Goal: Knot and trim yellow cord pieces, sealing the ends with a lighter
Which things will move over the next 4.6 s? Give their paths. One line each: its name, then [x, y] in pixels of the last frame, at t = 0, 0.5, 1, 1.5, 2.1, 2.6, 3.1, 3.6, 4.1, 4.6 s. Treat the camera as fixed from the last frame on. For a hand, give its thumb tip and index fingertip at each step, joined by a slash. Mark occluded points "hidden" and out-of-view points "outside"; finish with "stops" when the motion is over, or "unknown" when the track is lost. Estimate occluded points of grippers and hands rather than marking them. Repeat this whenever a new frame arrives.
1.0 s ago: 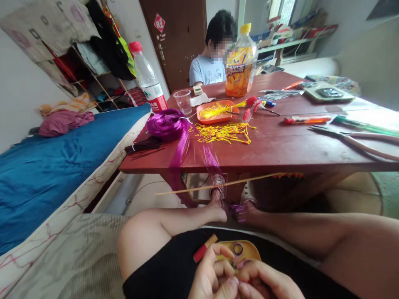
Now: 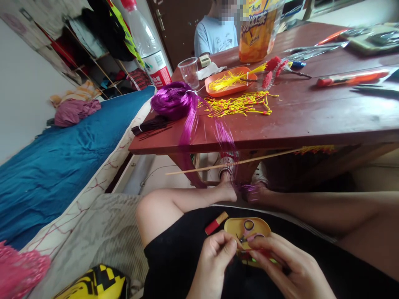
left hand: [238, 240]/[241, 251] [236, 236]/[239, 249] [236, 237]/[241, 252] [239, 240]/[240, 253] [241, 246]/[244, 256] [237, 239]/[240, 255] [238, 240]/[242, 260] [235, 244]/[241, 252] [240, 251]/[243, 260] [241, 251]/[245, 263]
right hand: [250, 253]/[247, 252] [254, 255]/[244, 245] [247, 253]/[245, 253] [250, 253]/[245, 255] [247, 253]/[244, 259] [250, 248]/[247, 253] [247, 250]/[241, 252] [253, 251]/[250, 245] [259, 259]/[256, 254] [257, 260]/[255, 253]

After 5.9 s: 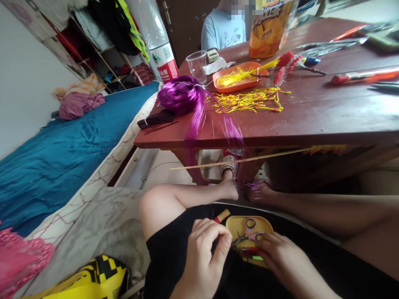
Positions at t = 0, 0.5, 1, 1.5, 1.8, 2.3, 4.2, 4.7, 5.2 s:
red lighter: [251, 252] [257, 241] [252, 243] [251, 243] [250, 244] [251, 244] [262, 260] stops
thin dark wire stem with thread: [228, 233] [234, 245] [236, 240] [237, 238] [237, 239] [237, 238] hidden hidden [242, 226]
left hand: [228, 232]/[232, 243] [232, 239]/[236, 262] [229, 242]/[232, 275] [231, 239]/[235, 273] stops
right hand: [263, 246]/[256, 250] [260, 247]/[252, 239] [245, 222]/[251, 253] [247, 228]/[245, 243] [247, 228]/[246, 243] [246, 228]/[248, 247] [287, 92]/[282, 96] unknown

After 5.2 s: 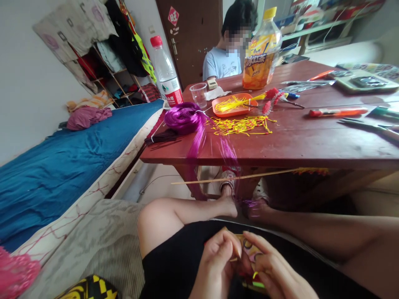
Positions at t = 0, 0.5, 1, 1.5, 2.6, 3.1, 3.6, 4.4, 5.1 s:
thin dark wire stem with thread: [240, 243] [251, 261] [252, 261] [254, 255] hidden [250, 246] [244, 236] [250, 234] [246, 227]
short yellow cord piece: hidden hidden hidden hidden [270, 266] [253, 250] hidden hidden hidden
left hand: [233, 241]/[239, 259] [255, 267]/[252, 279] [254, 263]/[259, 281] [253, 256]/[251, 268] [258, 288]/[264, 298] [255, 257]/[258, 265] [246, 246]/[255, 259] [250, 239]/[244, 242] [255, 242]/[260, 254]

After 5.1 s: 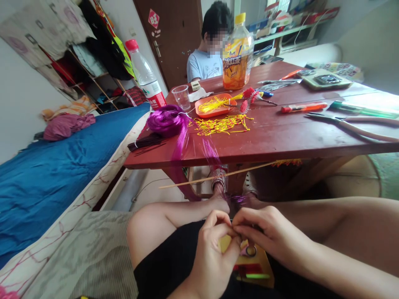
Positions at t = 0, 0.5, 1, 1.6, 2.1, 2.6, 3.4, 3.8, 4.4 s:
thin dark wire stem with thread: [232, 224] [231, 221] [233, 220] [239, 220] [234, 222] [240, 221] [241, 227] [236, 228] hidden
left hand: [241, 238]/[246, 249] [240, 235]/[245, 247] [231, 237]/[241, 246] [240, 233]/[240, 242] [234, 231]/[243, 240] [241, 236]/[242, 237] [242, 244]/[243, 245] [237, 238]/[246, 247] [248, 244]/[244, 250]
right hand: [234, 225]/[236, 236] [231, 222]/[234, 233] [233, 223]/[240, 231] [249, 244]/[237, 245] [232, 216]/[239, 229] [256, 252]/[238, 251] [254, 255]/[237, 256] [231, 220]/[240, 233] [251, 248]/[241, 256]

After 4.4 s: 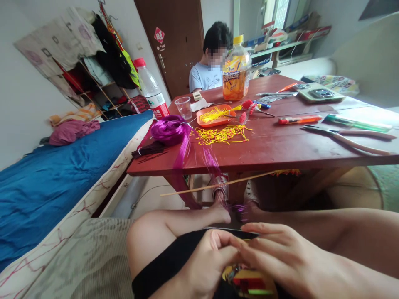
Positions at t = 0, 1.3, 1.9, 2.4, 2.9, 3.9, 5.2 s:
thin dark wire stem with thread: hidden hidden [238, 234] [240, 240] [235, 234] [238, 257] [237, 248]
left hand: [250, 255]/[245, 262] [240, 255]/[249, 268] [244, 255]/[248, 271] [235, 252]/[241, 260] [230, 242]/[237, 248] [234, 257]/[242, 268] [233, 250]/[235, 251]
right hand: [252, 260]/[242, 268] [237, 235]/[240, 250] [237, 241]/[245, 258] [244, 253]/[238, 244] [238, 241]/[238, 253] [240, 262]/[248, 271] [241, 257]/[239, 267]

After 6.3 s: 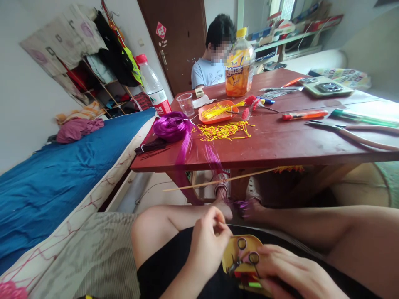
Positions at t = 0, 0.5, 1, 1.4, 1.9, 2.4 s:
thin dark wire stem with thread: [256, 262] [257, 256] [259, 249] [260, 245] [259, 242] [255, 236]
short yellow cord piece: [258, 277] [259, 265] [260, 256] [261, 249] [259, 244] [255, 237]
left hand: [228, 234]/[223, 227] [167, 206]/[166, 208] [213, 227]/[216, 225] [262, 239]/[257, 244] [261, 244]/[254, 245] [253, 233]/[251, 245]

